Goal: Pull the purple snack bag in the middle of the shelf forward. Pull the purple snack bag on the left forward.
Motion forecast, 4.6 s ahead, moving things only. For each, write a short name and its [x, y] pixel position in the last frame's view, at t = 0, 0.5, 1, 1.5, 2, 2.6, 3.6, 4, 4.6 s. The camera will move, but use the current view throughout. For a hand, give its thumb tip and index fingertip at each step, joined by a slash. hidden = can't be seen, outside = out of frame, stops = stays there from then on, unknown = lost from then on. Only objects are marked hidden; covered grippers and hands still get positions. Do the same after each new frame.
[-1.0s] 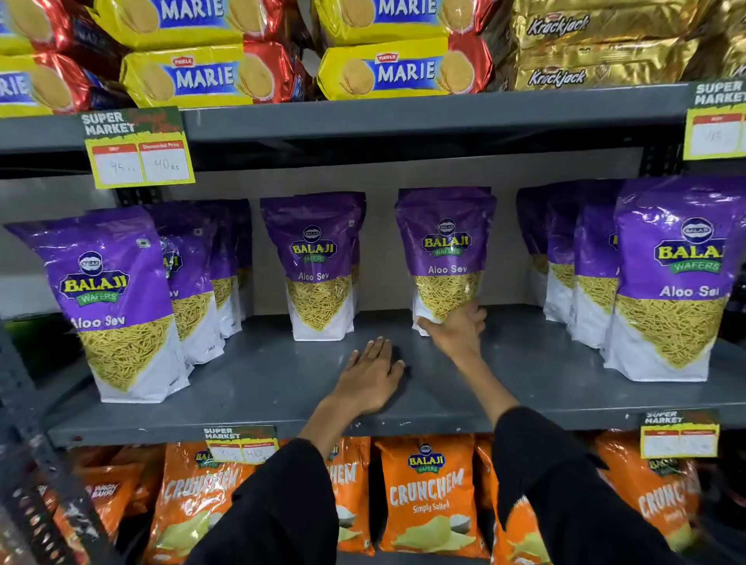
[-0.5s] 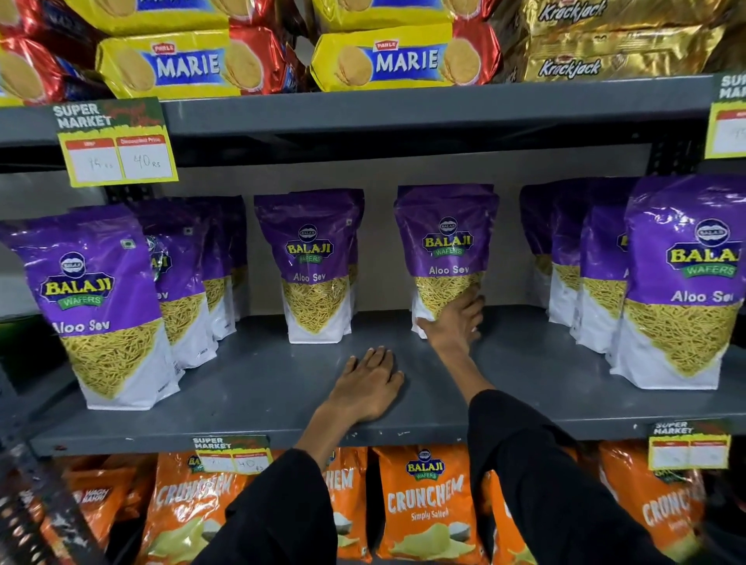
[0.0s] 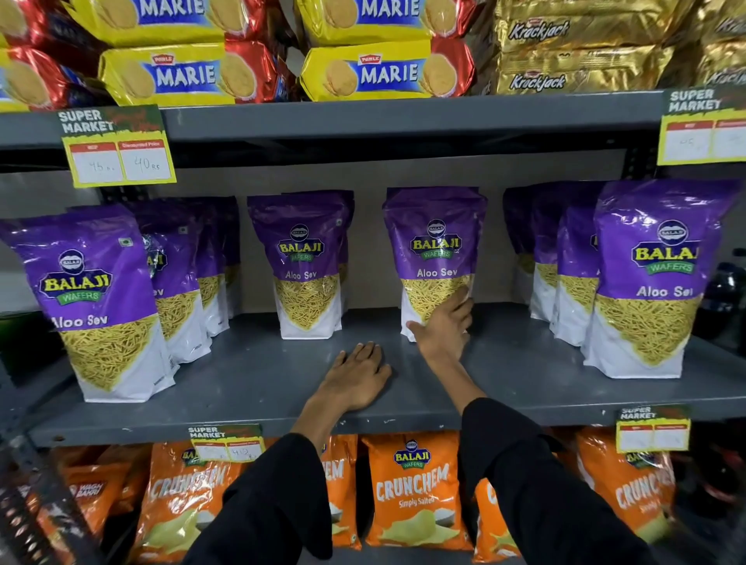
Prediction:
purple Balaji Aloo Sev snack bag: [435, 264] [445, 278] [456, 286] stops
purple Balaji Aloo Sev snack bag: [302, 267] [302, 267] [302, 267] [302, 267] [302, 267] [302, 267] [301, 272] [292, 283] [279, 303]
left hand: [387, 363]/[378, 343] [387, 364]/[376, 343] [387, 364]/[376, 345] [388, 363]/[377, 345] [342, 364]/[336, 346] [251, 365]/[252, 344] stops
right hand: [407, 327]/[468, 291] [413, 351]/[482, 309] [420, 360]/[494, 319] [412, 361]/[486, 318] [377, 363]/[397, 334] [273, 318]/[340, 287] [266, 331]/[333, 294] [258, 349]/[328, 306] [239, 376]/[317, 328]

